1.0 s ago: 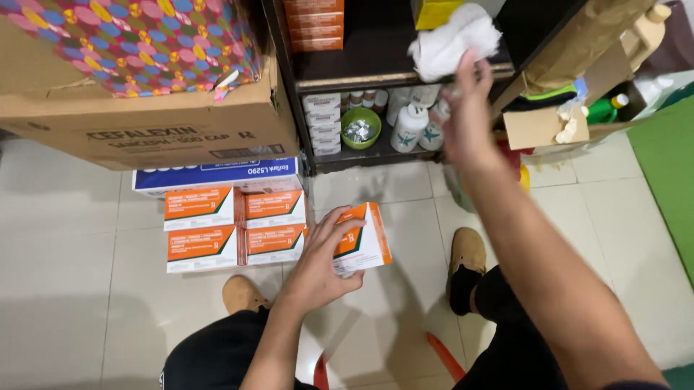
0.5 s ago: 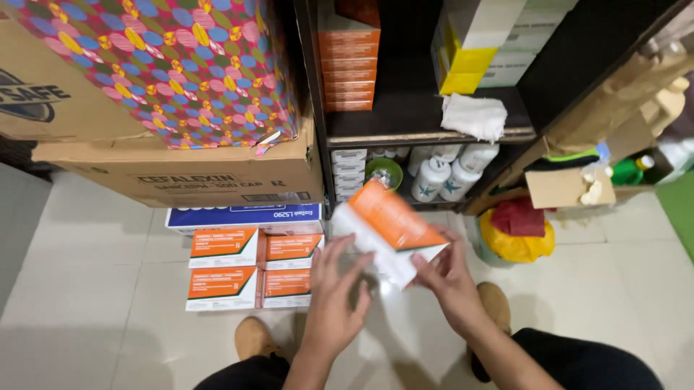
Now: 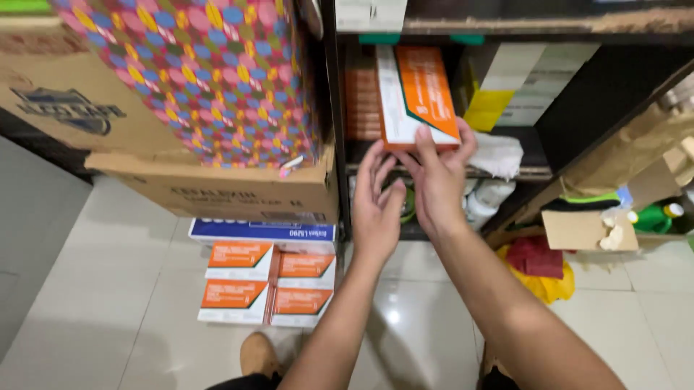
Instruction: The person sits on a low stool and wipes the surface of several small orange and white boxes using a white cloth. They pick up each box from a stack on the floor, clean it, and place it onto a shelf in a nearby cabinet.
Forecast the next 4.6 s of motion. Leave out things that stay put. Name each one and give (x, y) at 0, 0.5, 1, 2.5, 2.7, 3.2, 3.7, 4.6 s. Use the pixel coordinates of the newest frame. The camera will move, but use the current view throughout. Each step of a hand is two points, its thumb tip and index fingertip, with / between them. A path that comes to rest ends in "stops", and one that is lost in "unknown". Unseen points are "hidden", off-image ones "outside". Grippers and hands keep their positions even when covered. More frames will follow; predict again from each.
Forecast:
orange and white box: (418, 95) (386, 74) hidden hidden hidden hidden hidden hidden
orange and white box: hidden hidden hidden (399, 283) (415, 285) (397, 273) (405, 298) (407, 315)
white cloth: (496, 154) (496, 154) (496, 154) (496, 154) (479, 152) (447, 232) (403, 313) (418, 296)
left hand: (400, 185)/(375, 145) (371, 187)/(368, 163) (266, 264)/(273, 261) (384, 298)/(361, 289) (396, 304)/(382, 291) (399, 309)/(388, 279) (373, 295)/(401, 293) (374, 298)/(406, 295)
right hand: (424, 132)/(456, 123) (379, 96)/(404, 73) (380, 220)/(391, 194) (458, 243)/(455, 234) (477, 167)/(490, 141) (447, 243)/(446, 234) (398, 330)/(399, 284) (411, 314)/(408, 280)

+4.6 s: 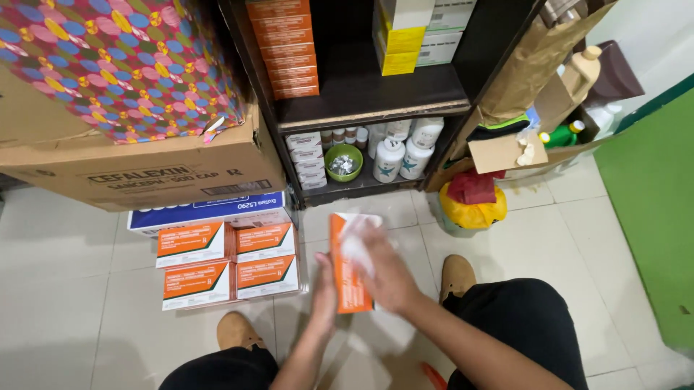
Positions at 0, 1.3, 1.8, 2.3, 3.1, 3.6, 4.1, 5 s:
orange and white box: (354, 263) (324, 258) (327, 261) (329, 266) (310, 261) (350, 288) (343, 247) (324, 254)
white cloth: (359, 243) (324, 275) (320, 282) (327, 263) (334, 278) (365, 243) (382, 173) (385, 86)
left hand: (318, 253)/(353, 245) (320, 252)/(335, 242) (315, 252)/(342, 246) (307, 258)/(346, 249) (277, 258)/(320, 244) (362, 290)/(361, 254) (354, 289)/(337, 223) (322, 287)/(330, 234)
right hand: (354, 261)/(349, 230) (333, 288)/(325, 253) (332, 301)/(329, 259) (334, 272)/(332, 239) (353, 304)/(323, 285) (380, 244)/(359, 231) (404, 166)/(399, 174) (363, 255)/(356, 226)

